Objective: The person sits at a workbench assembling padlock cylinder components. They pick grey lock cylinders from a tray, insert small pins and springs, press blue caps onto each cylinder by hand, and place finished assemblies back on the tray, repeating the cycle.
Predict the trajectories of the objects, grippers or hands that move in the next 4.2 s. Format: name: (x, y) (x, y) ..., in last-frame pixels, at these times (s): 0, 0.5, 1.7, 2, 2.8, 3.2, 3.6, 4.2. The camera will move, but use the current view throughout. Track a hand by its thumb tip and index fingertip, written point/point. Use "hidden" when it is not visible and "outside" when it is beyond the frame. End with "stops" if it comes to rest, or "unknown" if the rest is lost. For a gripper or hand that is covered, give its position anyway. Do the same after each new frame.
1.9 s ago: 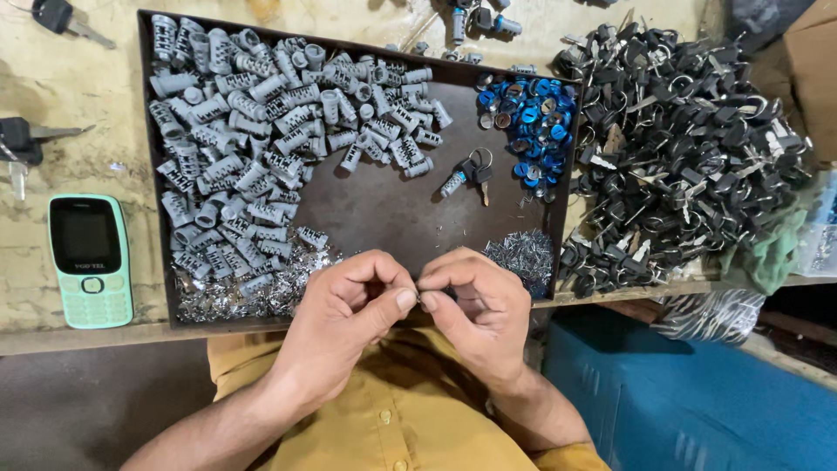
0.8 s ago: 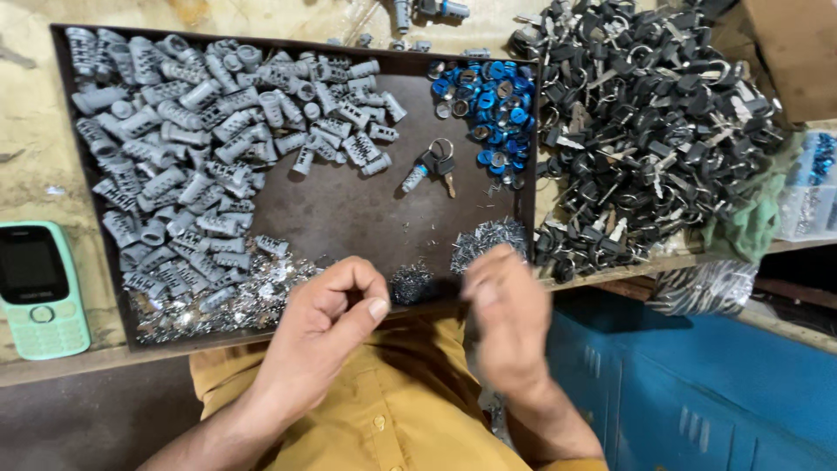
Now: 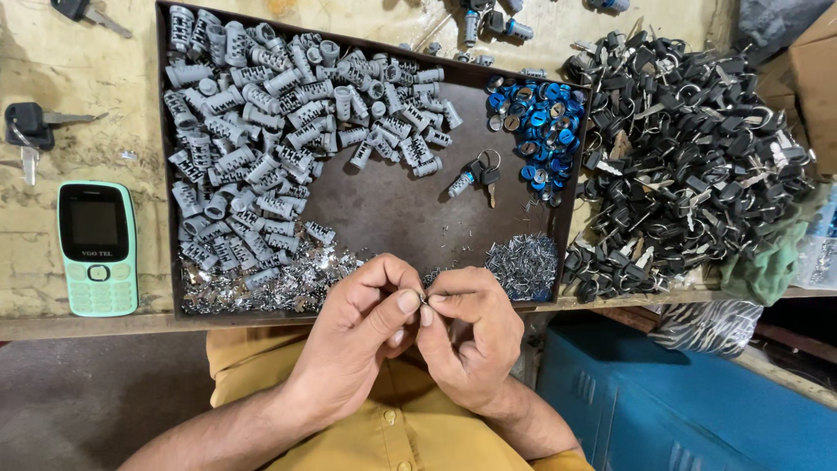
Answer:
grey lock cylinder: hidden hidden (358, 155) (356, 216) (394, 284) (389, 297) (399, 282) (378, 284)
left hand: (410, 295)/(412, 302) (418, 294)/(411, 299) (346, 251)/(339, 262) (341, 253)/(335, 260) (373, 284)/(361, 292) (384, 297)/(359, 299) (378, 314)/(389, 291) (375, 293)/(372, 283)
right hand: (425, 302)/(442, 301) (420, 298)/(434, 295) (359, 173)/(354, 140) (367, 225)/(361, 188) (392, 280)/(398, 263) (404, 284)/(400, 277) (387, 296)/(408, 277) (449, 216)/(441, 195)

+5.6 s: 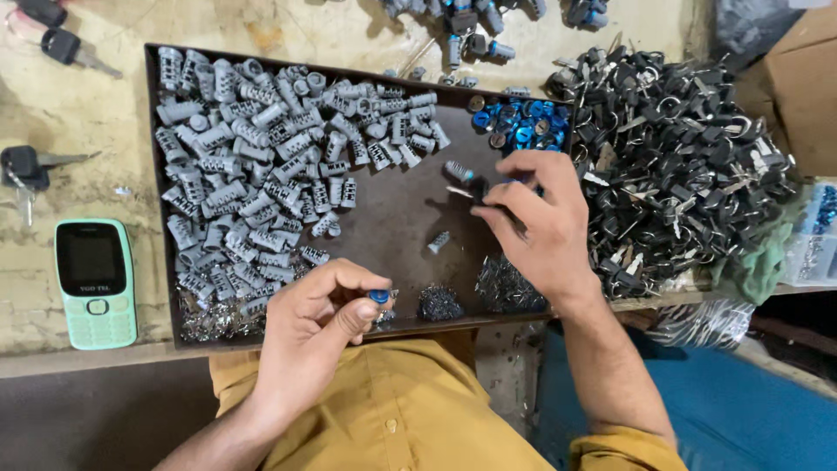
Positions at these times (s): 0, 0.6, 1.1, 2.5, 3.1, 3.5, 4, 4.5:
black key pair with blue-capped cylinder: (481, 187) (456, 314) (438, 334) (448, 341) (435, 350) outside stops
grey lock cylinder: (375, 302) (382, 324) (382, 321) (406, 335) (408, 351) outside stops
blue cap: (378, 296) (393, 327) hidden (415, 337) (416, 355) outside stops
left hand: (374, 300)/(380, 289) (393, 326)/(393, 309) (372, 315)/(380, 296) (398, 328)/(418, 322) (393, 357)/(413, 337) (397, 352)/(371, 284) (331, 306)/(324, 289) (339, 295)/(331, 285)
right hand: (484, 210)/(495, 200) (453, 312)/(464, 300) (438, 323)/(456, 312) (388, 353)/(417, 313) (412, 352)/(404, 281) (424, 315)/(412, 296) (356, 296)/(347, 287) (368, 295)/(361, 282)

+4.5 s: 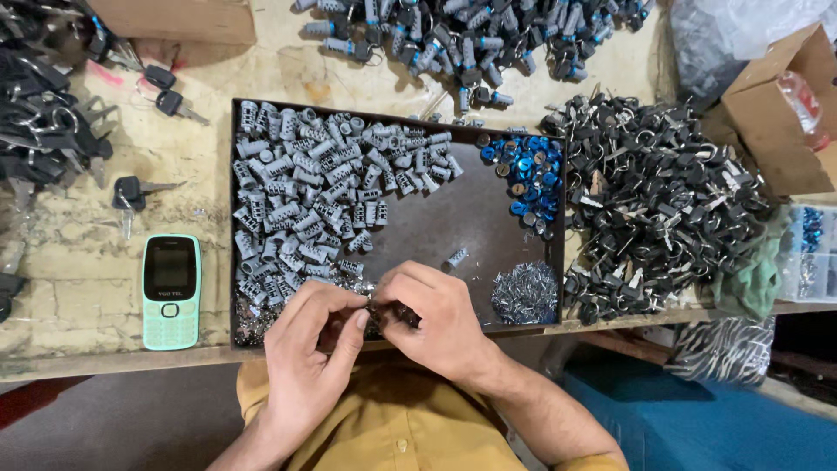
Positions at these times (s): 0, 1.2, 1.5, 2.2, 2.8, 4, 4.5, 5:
left hand: (361, 311)/(355, 302) (374, 322)/(380, 303) (399, 329)/(384, 332) (404, 352)/(404, 346) (400, 345)/(392, 346) (431, 312)/(436, 319) (435, 311)/(432, 320) (414, 311)/(411, 317)
right hand: (387, 313)/(382, 298) (401, 308)/(393, 265) (406, 335)/(411, 321) (419, 344)/(422, 335) (453, 302)/(465, 279) (451, 308)/(459, 305) (449, 310)/(448, 295) (535, 306)/(536, 293)

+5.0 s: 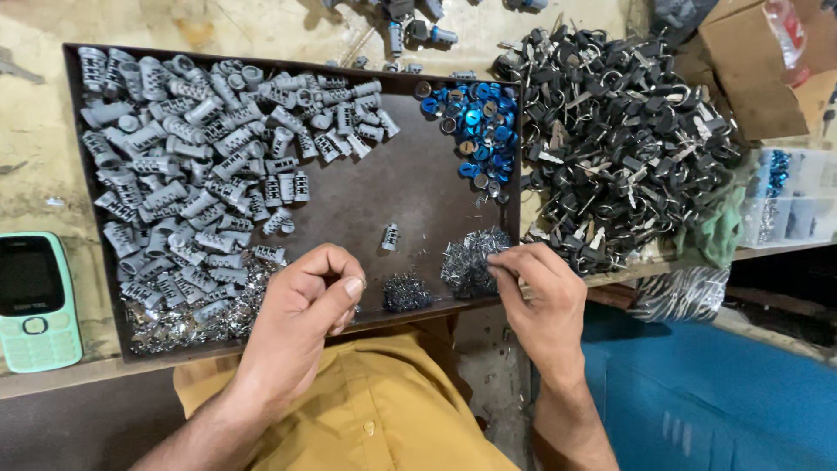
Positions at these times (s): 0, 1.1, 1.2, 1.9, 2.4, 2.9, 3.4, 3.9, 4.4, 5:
grey lock cylinder: (390, 237) (390, 237) (390, 237) (390, 237) (390, 237) (390, 237) (390, 237) (387, 240) (383, 293) (376, 308)
left hand: (360, 284)/(357, 290) (365, 283)/(369, 291) (367, 286)/(370, 294) (368, 289)/(370, 297) (368, 292)/(369, 297) (377, 294)/(371, 300) (378, 297)/(375, 301) (346, 281)/(343, 289) (364, 294)/(360, 303) (374, 311)/(352, 318)
right hand: (494, 267)/(494, 254) (384, 294)/(390, 288) (383, 293)/(391, 287) (383, 295)/(390, 292) (382, 294)/(389, 292) (380, 298)/(398, 292) (383, 303)/(396, 287) (412, 240)/(388, 230) (386, 295)/(387, 274) (380, 299)/(385, 287)

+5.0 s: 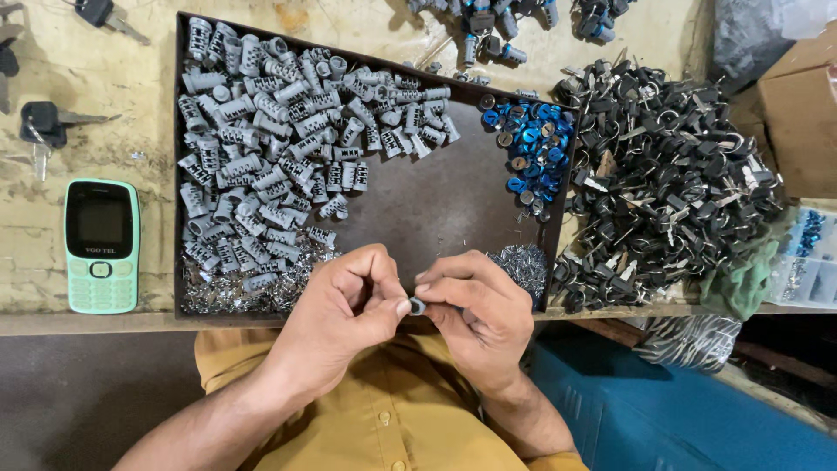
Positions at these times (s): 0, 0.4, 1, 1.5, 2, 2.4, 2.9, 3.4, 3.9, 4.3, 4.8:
grey lock cylinder: (416, 306) (418, 303) (418, 294) (382, 287) (405, 296) (401, 298) (397, 298) (387, 286) (406, 294) (404, 302) (412, 298)
blue cap: hidden hidden hidden hidden (416, 291) (411, 297) (400, 290) (390, 283) (409, 292) (411, 301) (420, 297)
black key pair on ring: hidden hidden hidden hidden hidden hidden hidden (619, 232) (454, 292) (457, 313) (437, 291)
left hand: (408, 309)/(387, 312) (403, 305)/(385, 302) (407, 306)/(413, 287) (385, 282)/(381, 283) (398, 306)/(401, 295) (397, 296)/(398, 295) (394, 295)/(404, 287) (386, 288)/(392, 276) (410, 297)/(415, 279) (396, 305)/(416, 281) (410, 302)/(416, 277)
right hand: (416, 298)/(425, 287) (415, 299)/(428, 285) (415, 301)/(436, 292) (496, 214)/(505, 195) (422, 303)/(419, 282) (415, 309)/(415, 285) (392, 321)/(411, 281) (611, 214)/(620, 205) (459, 289)/(455, 300) (440, 309)/(452, 311) (431, 296)/(429, 250)

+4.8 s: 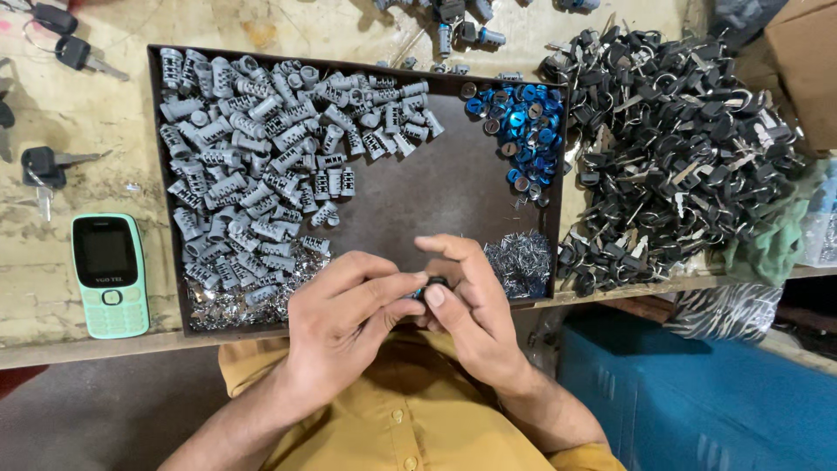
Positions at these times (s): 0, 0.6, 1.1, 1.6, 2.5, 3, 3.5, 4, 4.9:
grey lock cylinder: (411, 296) (384, 292) (415, 311) (401, 312) (425, 176) stops
blue cap: (420, 294) (391, 297) (422, 314) (409, 312) (437, 170) stops
black key pair on ring: (437, 287) (429, 290) (458, 317) (433, 303) (461, 159) stops
left hand: (411, 300)/(412, 274) (372, 282)/(399, 280) (405, 304)/(426, 307) (395, 307)/(400, 294) (315, 273)/(305, 267) (319, 270)/(308, 264) (389, 293)/(379, 276) (298, 278)/(290, 272) (385, 310)/(376, 297)
right hand: (433, 291)/(427, 245) (404, 335)/(408, 274) (393, 337)/(433, 301) (430, 321)/(417, 283) (401, 264)/(377, 258) (419, 243)/(408, 232) (409, 276)/(408, 263) (380, 263)/(361, 253) (401, 302)/(403, 295)

